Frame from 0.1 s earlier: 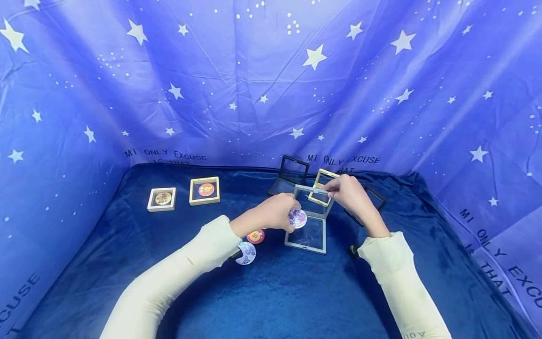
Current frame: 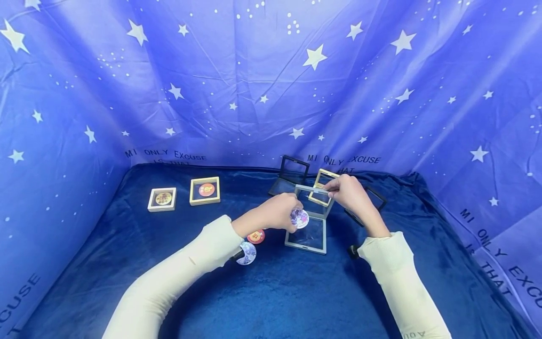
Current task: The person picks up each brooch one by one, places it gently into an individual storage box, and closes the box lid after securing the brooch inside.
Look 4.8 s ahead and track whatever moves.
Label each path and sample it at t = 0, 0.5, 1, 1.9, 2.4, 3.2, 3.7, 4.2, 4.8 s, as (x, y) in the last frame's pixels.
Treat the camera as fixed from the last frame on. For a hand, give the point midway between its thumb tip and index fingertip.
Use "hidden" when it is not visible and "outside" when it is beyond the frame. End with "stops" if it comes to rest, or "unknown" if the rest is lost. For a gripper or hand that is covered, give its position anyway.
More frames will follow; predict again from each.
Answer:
purple patterned round brooch: (300, 218) (306, 221) (309, 225) (309, 229) stops
left hand: (306, 221) (313, 225) (315, 228) (317, 233) stops

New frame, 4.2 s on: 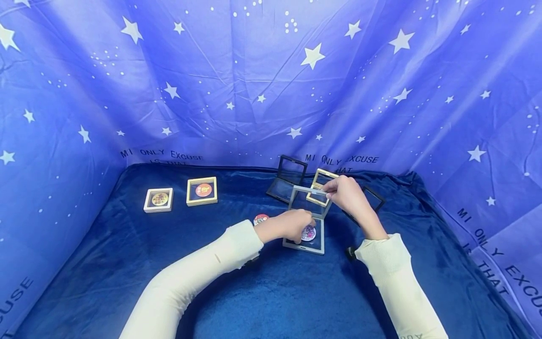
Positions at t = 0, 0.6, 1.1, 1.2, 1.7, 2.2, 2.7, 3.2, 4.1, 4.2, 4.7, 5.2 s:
gray hinged display box: (306, 221) (305, 221) (306, 221) (306, 221) (306, 222) (306, 221) (306, 221) (304, 221) (300, 223) (300, 223) (300, 227) (299, 231)
left hand: (314, 234) (313, 234) (320, 222) (320, 217) (307, 190) (305, 190) (303, 193) (299, 194) (293, 200) (295, 202) (293, 207) (292, 217)
right hand: (332, 194) (332, 194) (332, 195) (332, 194) (332, 195) (335, 192) (333, 196) (329, 197) (323, 201) (323, 202) (323, 210) (320, 216)

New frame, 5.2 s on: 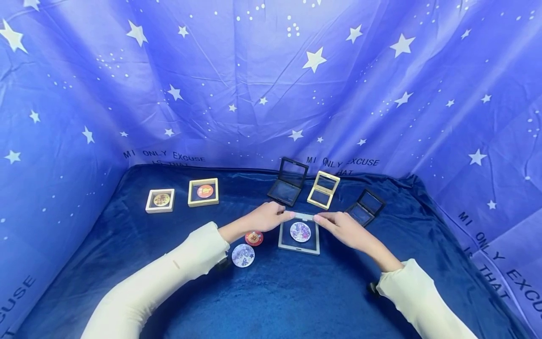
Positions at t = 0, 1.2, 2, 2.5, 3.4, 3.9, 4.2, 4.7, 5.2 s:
left hand: (293, 219) (293, 228) (290, 231) (289, 235) (290, 238) (290, 239) (290, 238) (289, 236) (286, 230)
right hand: (321, 218) (317, 229) (316, 232) (314, 232) (313, 235) stops

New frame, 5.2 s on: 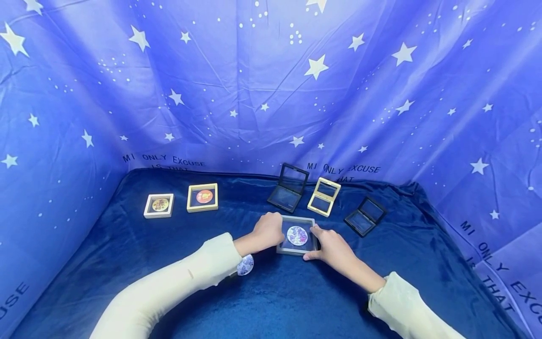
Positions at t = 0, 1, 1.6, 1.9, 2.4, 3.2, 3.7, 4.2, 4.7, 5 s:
purple patterned round brooch: (297, 235) (297, 236) (296, 233) (289, 223) (259, 196) (241, 191) (241, 195) stops
gray hinged display box: (297, 236) (297, 236) (296, 234) (289, 224) (259, 196) (240, 191) (241, 195) stops
small black hinged display box: (365, 218) (365, 218) (365, 217) (365, 218) (365, 218) (358, 217) (341, 218) (322, 223) (308, 230) (303, 233)
left hand: (286, 236) (285, 236) (285, 234) (276, 223) (248, 200) (229, 195) stops
right hand: (314, 243) (378, 193) (388, 206) (389, 208) (390, 209) (381, 204) (362, 204) (341, 209) (326, 214) (320, 216)

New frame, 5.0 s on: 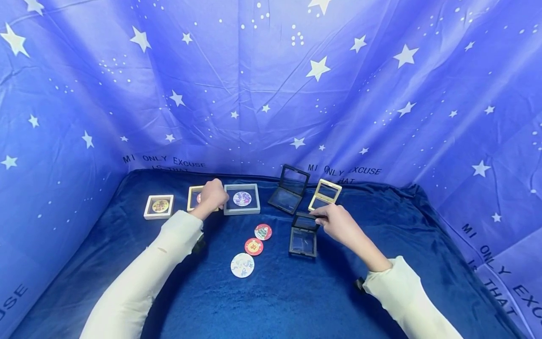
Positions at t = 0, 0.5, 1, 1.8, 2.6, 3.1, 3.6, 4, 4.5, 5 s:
left hand: (229, 199) (229, 199) (231, 199) (241, 189) (273, 220) (275, 231) (274, 233) stops

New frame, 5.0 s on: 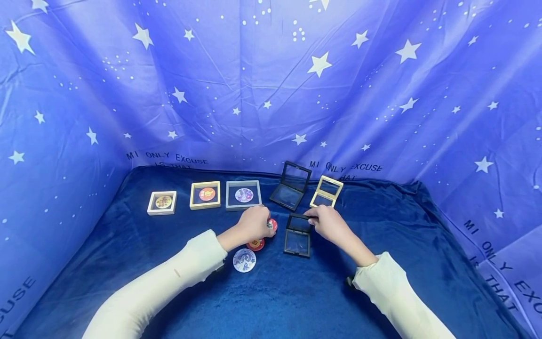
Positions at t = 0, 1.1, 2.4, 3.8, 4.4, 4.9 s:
red Christmas tree brooch: (269, 225) (291, 237) (299, 240) stops
left hand: (278, 232) (299, 242) (309, 240) (309, 245) stops

